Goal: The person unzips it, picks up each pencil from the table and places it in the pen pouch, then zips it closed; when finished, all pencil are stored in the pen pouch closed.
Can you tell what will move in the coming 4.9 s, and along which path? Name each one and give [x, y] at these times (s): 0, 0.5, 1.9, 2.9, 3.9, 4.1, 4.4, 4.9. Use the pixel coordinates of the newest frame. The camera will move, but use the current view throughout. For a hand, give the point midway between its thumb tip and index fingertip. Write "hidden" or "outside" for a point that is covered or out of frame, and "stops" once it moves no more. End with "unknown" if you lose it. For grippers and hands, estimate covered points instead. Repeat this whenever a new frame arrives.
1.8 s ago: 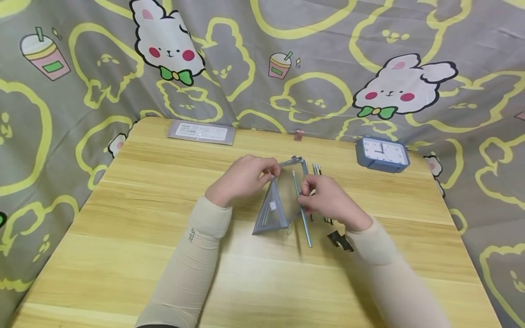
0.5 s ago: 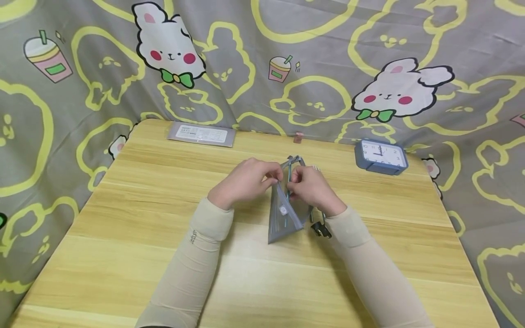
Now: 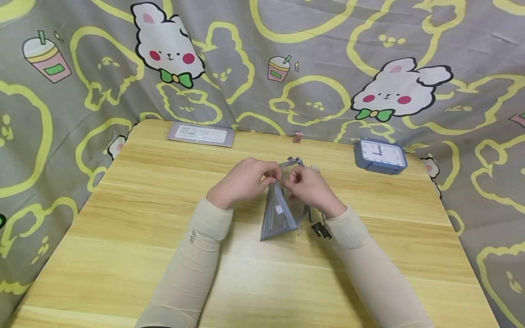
black pencil: [319, 184] [319, 184] [319, 196] [284, 198] hidden hidden hidden hidden
right hand: [289, 185] [326, 178] [324, 190] [291, 188] [326, 183] [321, 188] [318, 190] [323, 185]

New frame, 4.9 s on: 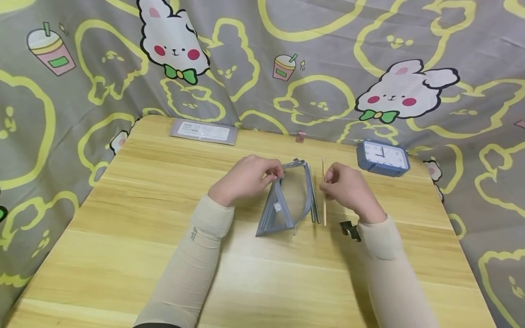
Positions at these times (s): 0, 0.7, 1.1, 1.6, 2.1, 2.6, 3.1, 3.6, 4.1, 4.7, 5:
gray mesh pen pouch: [283, 200] [277, 206] [273, 206] [281, 208] [280, 201] [280, 201] [280, 200] [276, 203] [273, 206] [280, 204] [282, 204]
yellow pencil: [324, 193] [296, 199] [292, 200] [287, 186] hidden hidden hidden hidden hidden hidden hidden
teal pencil: [315, 198] [315, 198] [315, 198] [315, 198] [315, 198] [315, 201] [309, 196] [284, 205] [283, 203] hidden hidden
right hand: [326, 186] [298, 190] [294, 189] [290, 187] [314, 181] [318, 192] [319, 190] [299, 194] [295, 191] [306, 182] [319, 185]

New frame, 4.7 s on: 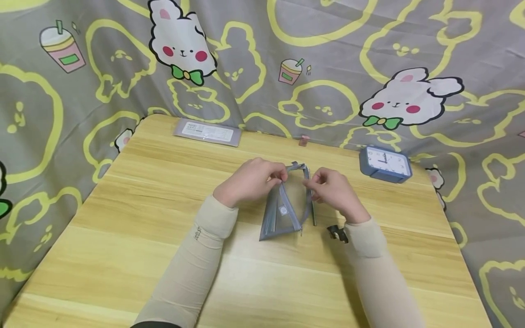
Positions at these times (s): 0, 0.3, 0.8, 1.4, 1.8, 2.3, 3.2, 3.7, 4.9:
gray mesh pen pouch: [284, 206] [285, 206] [282, 205] [280, 206] [277, 207] [273, 208] [282, 205] [277, 206] [309, 183]
teal pencil: [313, 209] [313, 209] [321, 205] [308, 210] [297, 209] [291, 203] hidden hidden hidden
left hand: [282, 181] [283, 181] [281, 181] [281, 180] [282, 181] [282, 182] [282, 181] [282, 179] [268, 179]
right hand: [310, 185] [322, 189] [320, 197] [305, 202] [297, 197] [291, 195] [311, 172] [306, 171] [274, 180]

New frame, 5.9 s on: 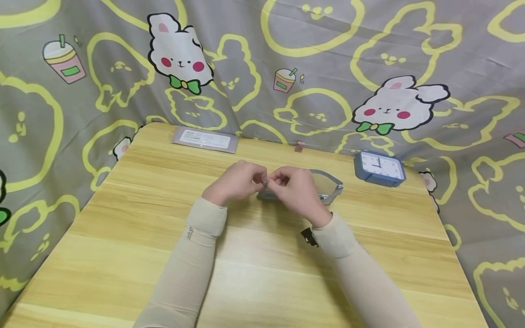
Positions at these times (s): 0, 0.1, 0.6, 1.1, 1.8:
gray mesh pen pouch: [305, 187] [306, 187] [291, 192] [296, 189] [293, 185]
left hand: [264, 187] [266, 187] [266, 186] [258, 184] [258, 174]
right hand: [269, 181] [271, 181] [293, 181] [351, 184] [332, 181]

